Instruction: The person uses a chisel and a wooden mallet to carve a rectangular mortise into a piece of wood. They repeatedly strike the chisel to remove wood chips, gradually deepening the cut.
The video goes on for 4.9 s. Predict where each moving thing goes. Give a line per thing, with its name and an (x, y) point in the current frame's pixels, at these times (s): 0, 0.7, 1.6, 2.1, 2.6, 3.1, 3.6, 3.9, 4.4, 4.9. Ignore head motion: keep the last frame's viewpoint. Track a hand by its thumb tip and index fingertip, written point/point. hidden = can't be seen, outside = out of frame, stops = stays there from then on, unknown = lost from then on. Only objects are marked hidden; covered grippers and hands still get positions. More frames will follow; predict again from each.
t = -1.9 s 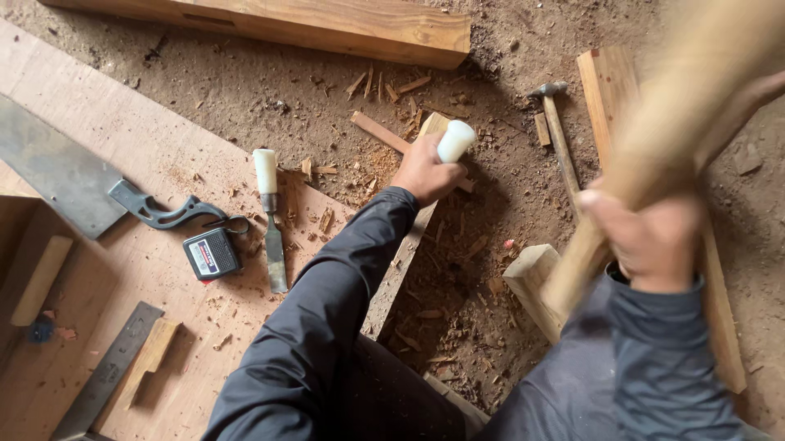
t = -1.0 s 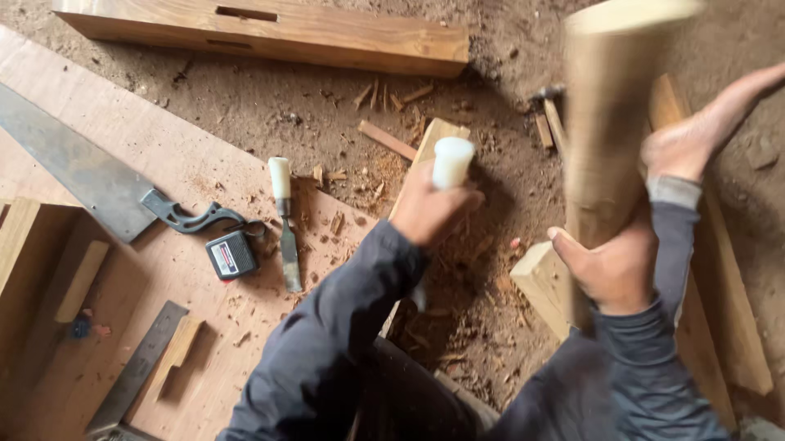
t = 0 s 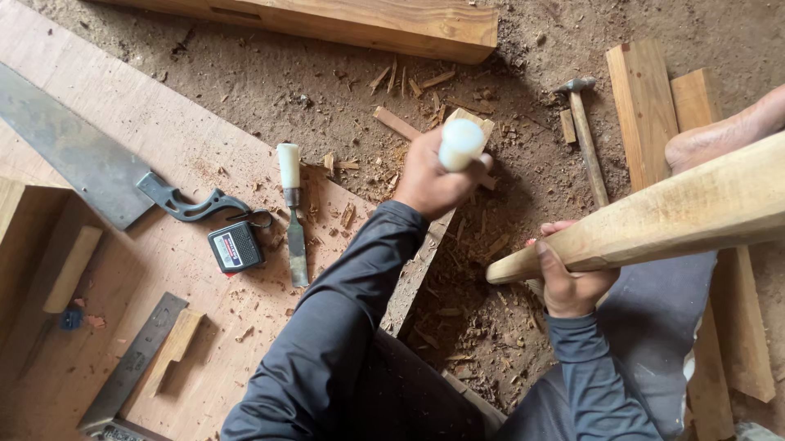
chisel with white handle: (459, 149) (471, 149) (462, 129) (463, 160) (470, 145) (480, 156) (473, 157) (476, 156) (470, 182) (458, 173)
wooden club mallet: (656, 220) (573, 181) (691, 152) (668, 241) (690, 203) (731, 129) (585, 177) (738, 165) (609, 149) (665, 260)
left hand: (485, 160)/(480, 150) (481, 168)/(482, 142) (474, 162)/(469, 155) (471, 168)/(480, 155) (471, 172)/(472, 155) (482, 189)/(481, 181) (484, 185)/(476, 175) (483, 184)/(474, 175) (485, 199)/(482, 183) (471, 191)/(465, 172)
right hand: (543, 240)/(568, 223) (593, 236)/(610, 160) (583, 228)/(609, 211) (541, 241)/(604, 201) (647, 202)/(681, 177) (651, 188)/(721, 101) (620, 229)/(619, 153) (660, 169)/(752, 76) (582, 233)/(630, 175) (549, 243)/(601, 213)

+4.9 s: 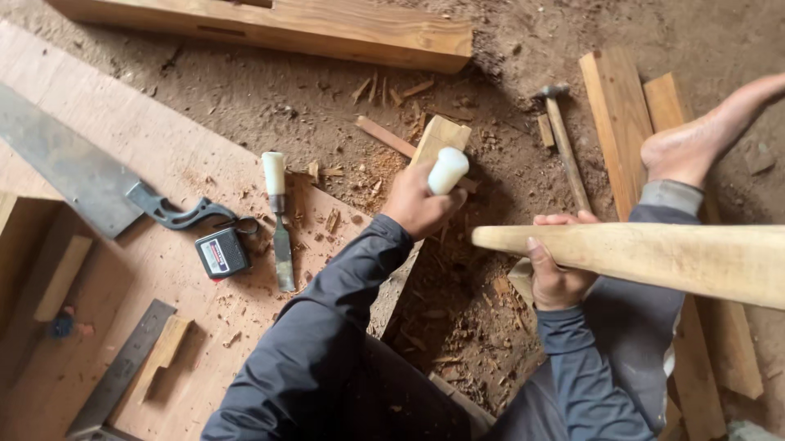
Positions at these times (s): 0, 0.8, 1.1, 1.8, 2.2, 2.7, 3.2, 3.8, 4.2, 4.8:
chisel with white handle: (445, 174) (444, 163) (464, 198) (458, 169) (457, 142) (454, 154) (450, 161) (459, 157) (423, 187) (424, 165)
wooden club mallet: (644, 254) (628, 251) (636, 250) (644, 235) (655, 241) (642, 240) (546, 187) (649, 284) (644, 250) (622, 264)
left hand: (457, 192)/(452, 174) (475, 171)/(461, 160) (492, 203)/(471, 193) (482, 184)/(474, 168) (463, 161)/(461, 153) (460, 177)/(459, 171) (458, 180)/(458, 172) (462, 190)/(461, 181) (434, 199)/(432, 193) (444, 169)/(435, 161)
right hand: (534, 240)/(583, 211) (536, 240)/(583, 216) (535, 237)/(581, 210) (526, 235)/(556, 218) (540, 241)/(580, 207) (535, 238)/(576, 204) (581, 218)/(582, 165) (573, 265)/(630, 228) (535, 249)/(578, 219) (539, 253)/(584, 225)

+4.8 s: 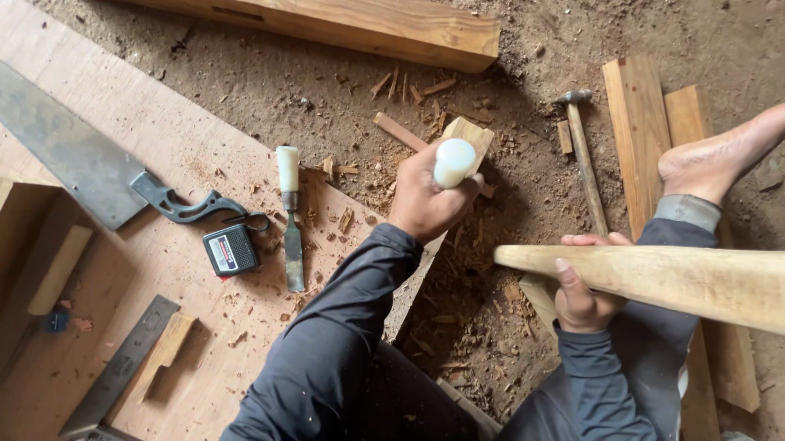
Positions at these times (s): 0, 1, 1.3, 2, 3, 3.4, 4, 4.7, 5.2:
chisel with white handle: (453, 165) (492, 189) (488, 126) (485, 156) (472, 146) (470, 159) (429, 124) (468, 157) (460, 144)
wooden club mallet: (650, 276) (666, 276) (675, 262) (669, 271) (703, 206) (555, 193) (634, 269) (643, 260) (695, 171)
left hand: (474, 170)/(465, 162) (519, 188)/(506, 175) (497, 151)/(493, 146) (488, 169)/(487, 152) (474, 169)/(469, 169) (478, 170)/(476, 164) (470, 114)/(455, 128) (473, 176)/(472, 169) (467, 166)/(465, 163)
right hand: (562, 260)/(611, 233) (561, 258)/(613, 232) (566, 262)/(614, 225) (562, 264)/(606, 231) (635, 210)/(689, 181) (563, 242)/(589, 167) (546, 252)/(591, 227) (552, 249)/(601, 221) (646, 162)/(660, 141)

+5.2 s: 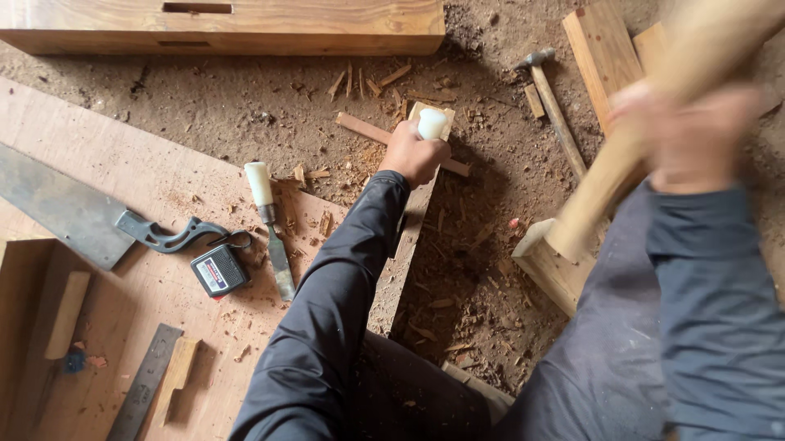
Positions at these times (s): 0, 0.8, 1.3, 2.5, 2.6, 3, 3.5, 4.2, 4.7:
chisel with white handle: (430, 126) (422, 143) (325, 226) (397, 235) (406, 237) (395, 221) (416, 139) (431, 195) (384, 183)
wooden club mallet: (656, 104) (532, 138) (625, 185) (608, 217) (588, 224) (646, 184) (663, 254) (592, 242) (598, 252)
left hand: (442, 147)/(440, 144) (449, 152)/(430, 143) (364, 197)/(350, 207) (434, 229)/(416, 231) (435, 231)/(418, 232) (425, 226)/(408, 223) (445, 130)/(429, 152) (455, 188)/(438, 177) (425, 157)/(401, 167)
right hand: (602, 106)/(616, 81) (561, 170)/(551, 90) (525, 240)/(554, 214) (501, 259)/(521, 235) (498, 270)/(515, 249) (521, 290)/(533, 256) (519, 282)/(551, 257) (499, 253)/(513, 251) (509, 253)/(547, 216)

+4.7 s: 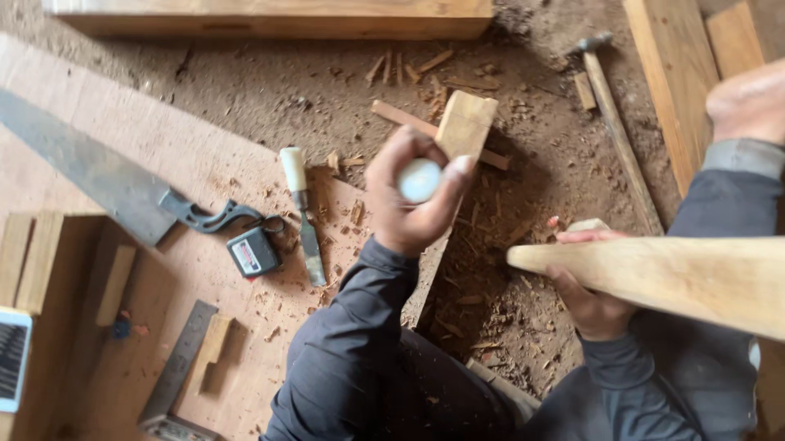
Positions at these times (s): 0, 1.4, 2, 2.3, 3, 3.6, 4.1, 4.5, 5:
chisel with white handle: (420, 183) (480, 93) (459, 103) (450, 115) (441, 142) (443, 202) (464, 259) (454, 279) (394, 194)
wooden club mallet: (656, 276) (697, 257) (666, 244) (664, 237) (714, 214) (602, 227) (654, 257) (656, 213) (712, 216)
left hand: (465, 157)/(439, 166) (504, 106)/(486, 99) (487, 116)/(461, 84) (495, 111)/(481, 112) (481, 139)/(463, 146) (480, 203)/(465, 191) (485, 206)/(485, 209) (492, 261)/(474, 272) (448, 179)/(437, 182)
right hand: (550, 267)/(598, 230) (562, 260)/(609, 221) (567, 251)/(614, 213) (567, 247)/(612, 210) (559, 251)/(581, 225) (618, 267)/(656, 213) (554, 266)/(579, 245) (553, 251)/(566, 235) (569, 247)/(592, 228)

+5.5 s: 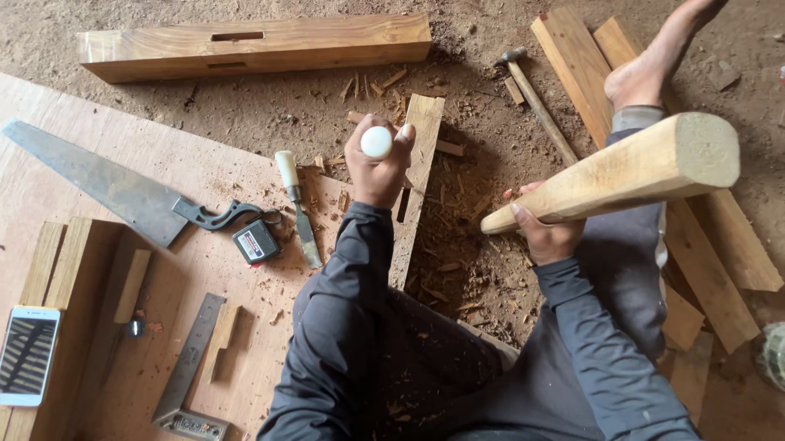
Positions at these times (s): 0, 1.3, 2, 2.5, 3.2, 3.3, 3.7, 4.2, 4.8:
chisel with white handle: (378, 145) (392, 175) (371, 152) (392, 167) (396, 158) (398, 152) (365, 166) (393, 159) (398, 173)
wooden club mallet: (613, 178) (602, 182) (663, 335) (680, 300) (504, 225) (571, 234) (734, 301) (709, 309) (536, 224)
left hand: (407, 129)/(398, 140) (418, 163)/(404, 169) (403, 138)/(389, 150) (418, 158)/(403, 165) (414, 162)/(405, 154) (425, 156)/(406, 146) (379, 163)/(374, 143) (419, 176)/(405, 148) (413, 180)/(415, 162)
right hand: (518, 206)/(541, 183) (557, 286)/(581, 261) (548, 342)/(594, 304) (521, 341)/(548, 316) (507, 317)/(543, 274) (525, 341)/(565, 304) (578, 357)/(603, 332) (570, 351)/(603, 320) (535, 304)/(594, 257)

